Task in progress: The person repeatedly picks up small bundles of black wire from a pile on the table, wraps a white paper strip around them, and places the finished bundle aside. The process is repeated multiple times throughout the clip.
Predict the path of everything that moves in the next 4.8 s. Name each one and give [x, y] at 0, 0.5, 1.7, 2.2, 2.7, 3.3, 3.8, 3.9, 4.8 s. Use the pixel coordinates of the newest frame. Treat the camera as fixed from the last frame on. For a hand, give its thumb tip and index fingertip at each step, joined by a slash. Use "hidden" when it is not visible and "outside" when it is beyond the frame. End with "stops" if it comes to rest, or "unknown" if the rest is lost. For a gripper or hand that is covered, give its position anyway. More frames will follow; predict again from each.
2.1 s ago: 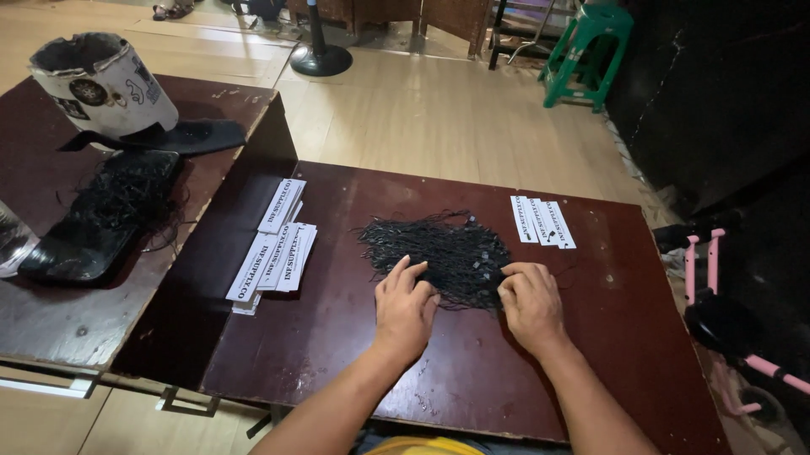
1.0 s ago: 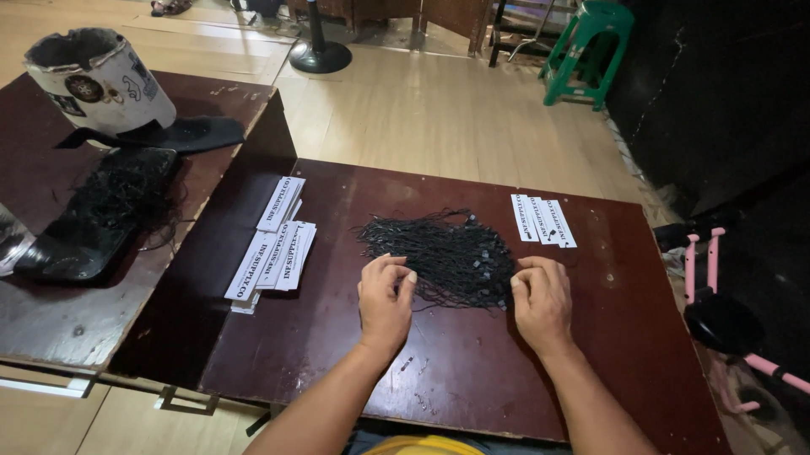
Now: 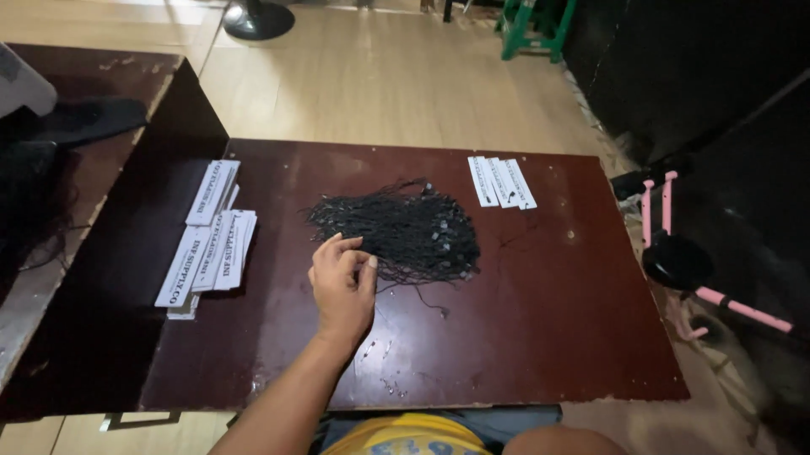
thin black tag string: hidden hidden [386, 271] [397, 280] [392, 280] [390, 277] [390, 280] [387, 278] [369, 286]
left hand: [373, 259]/[370, 264] [382, 263]/[381, 264] [328, 249]/[331, 239] [383, 277]/[392, 266] [389, 280]/[394, 265] [384, 276]/[386, 259] [385, 277]/[389, 262] [376, 268]/[378, 256] [245, 250]/[231, 254]
right hand: outside [389, 276]/[386, 290] [427, 258]/[421, 251] [414, 276]/[404, 266] [393, 284]/[386, 273] [397, 277]/[393, 264] [391, 280]/[392, 284] [392, 280]/[392, 284] [384, 288]/[386, 295]

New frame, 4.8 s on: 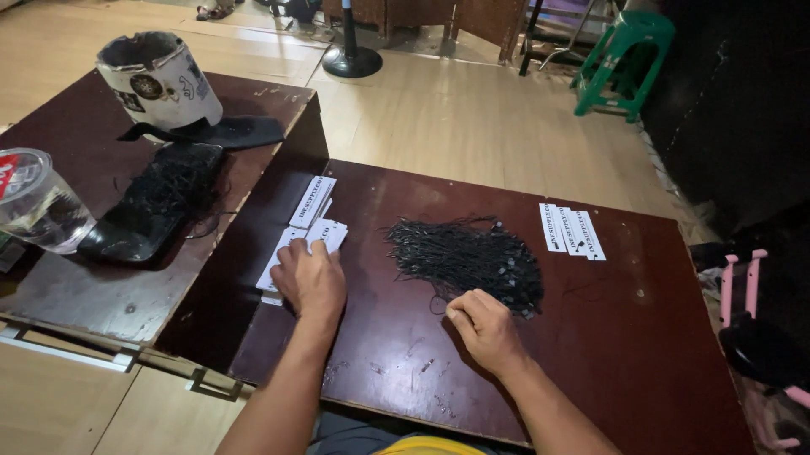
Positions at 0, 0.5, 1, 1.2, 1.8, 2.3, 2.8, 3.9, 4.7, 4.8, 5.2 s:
white printed paper tag: [324, 248] [321, 248] [319, 249] [316, 245] [344, 245] [445, 289] [458, 293] [447, 274] [452, 286] [449, 285] [458, 293]
thin black tag string: [439, 305] [439, 305] [439, 305] [440, 305] [441, 305] [460, 304] [469, 301] [474, 303] [475, 302] [470, 304] [465, 304]
left hand: [332, 254]/[321, 256] [325, 252]/[318, 253] [313, 243]/[316, 246] [310, 244]/[312, 244] [348, 251]/[345, 239] [443, 305]/[445, 268] [461, 300]/[466, 283] [448, 291]/[454, 260] [463, 294]/[461, 271] [456, 291]/[453, 268] [460, 300]/[458, 284]
right hand: [452, 308]/[453, 316] [452, 308]/[454, 317] [449, 309]/[451, 315] [450, 309]/[450, 314] [452, 307]/[452, 312] [463, 297]/[463, 301] [475, 293]/[471, 299] [481, 292]/[477, 296] [488, 286]/[486, 289] [479, 287]/[478, 293] [471, 293]/[471, 299]

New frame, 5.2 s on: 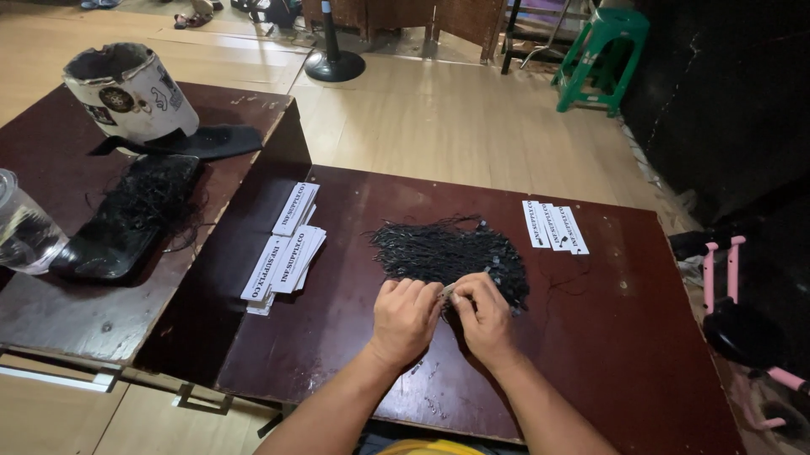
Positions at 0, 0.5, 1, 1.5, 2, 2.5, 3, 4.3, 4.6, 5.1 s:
white printed paper tag: [440, 293] [442, 299] [442, 303] [434, 324] [433, 335] [441, 335] [428, 340] [460, 264] [467, 260] [488, 249]
thin black tag string: [451, 303] [449, 306] [451, 305] [447, 301] [440, 302] [441, 303] [435, 302] [436, 288] [447, 299] [452, 295]
left hand: [445, 299]/[442, 284] [441, 302]/[445, 294] [437, 310]/[448, 295] [438, 301]/[450, 291] [435, 299]/[440, 301] [434, 298]/[438, 303] [435, 296]/[436, 306] [409, 276]/[407, 280] [437, 307]/[431, 298] [421, 288]/[420, 290]
right hand: [456, 292]/[456, 298] [457, 290]/[459, 298] [459, 290]/[461, 297] [453, 292]/[453, 298] [446, 302]/[444, 304] [447, 303]/[443, 305] [443, 307]/[431, 296] [465, 289]/[465, 290] [471, 287]/[469, 288] [488, 278]/[486, 279]

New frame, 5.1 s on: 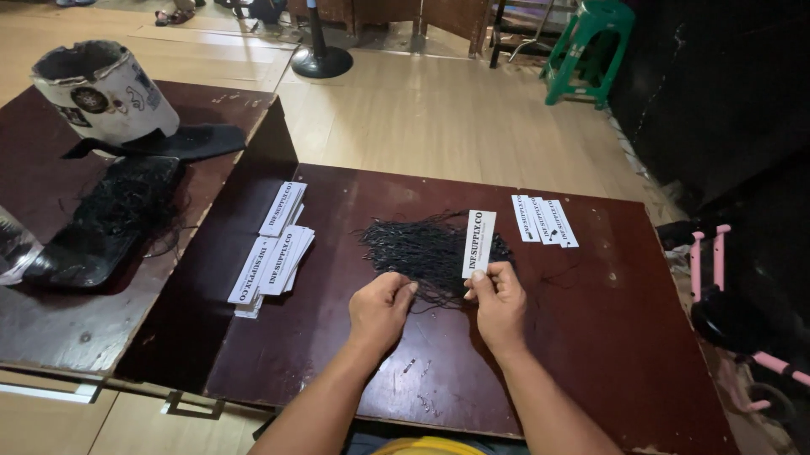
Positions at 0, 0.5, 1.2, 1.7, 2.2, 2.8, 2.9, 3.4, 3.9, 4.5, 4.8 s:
white printed paper tag: [478, 245] [543, 228] [703, 225] [588, 227] [581, 221] [579, 221] stops
thin black tag string: [443, 292] [510, 273] [674, 275] [581, 265] [563, 271] [562, 268] [559, 269] [563, 268] [563, 268] [563, 268] hidden
left hand: [412, 286]/[411, 288] [430, 304]/[420, 309] [425, 298]/[418, 301] [426, 300]/[420, 299] [427, 299]/[421, 298] [425, 298]/[420, 297] [425, 299]/[421, 297] [426, 299]/[420, 297] [431, 306]/[422, 305] [442, 314]/[444, 302] [474, 324]/[478, 287]
right hand: [479, 274]/[477, 275] [532, 258]/[530, 257] [694, 261]/[697, 251] [615, 246]/[629, 235] [571, 258]/[580, 246] [569, 260]/[581, 247] [569, 260]/[581, 246] [491, 301]/[492, 297] [506, 304]/[508, 306] [485, 311]/[495, 316] [486, 305]/[492, 312]

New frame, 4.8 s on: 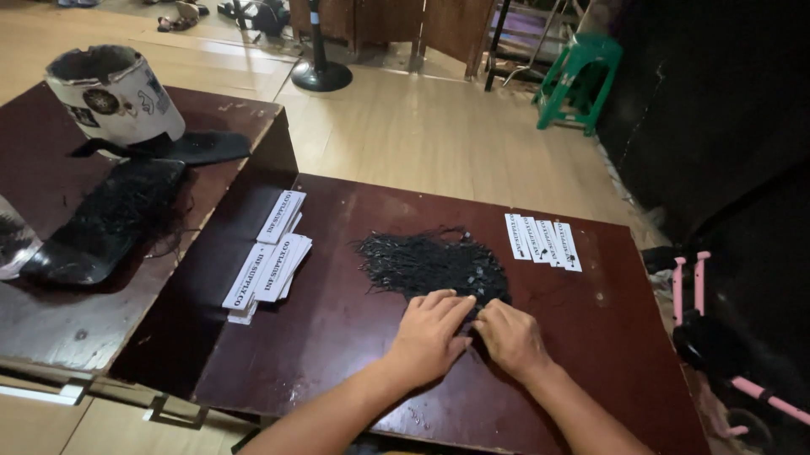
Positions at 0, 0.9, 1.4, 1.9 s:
thin black tag string: hidden hidden [447, 306] [418, 312]
left hand: [466, 335]/[471, 299] [394, 278]/[388, 283] [418, 301]/[421, 292] [417, 301]/[421, 272]
right hand: [478, 316]/[484, 324] [489, 304]/[481, 299] [474, 314]/[471, 302] [419, 314]/[410, 304]

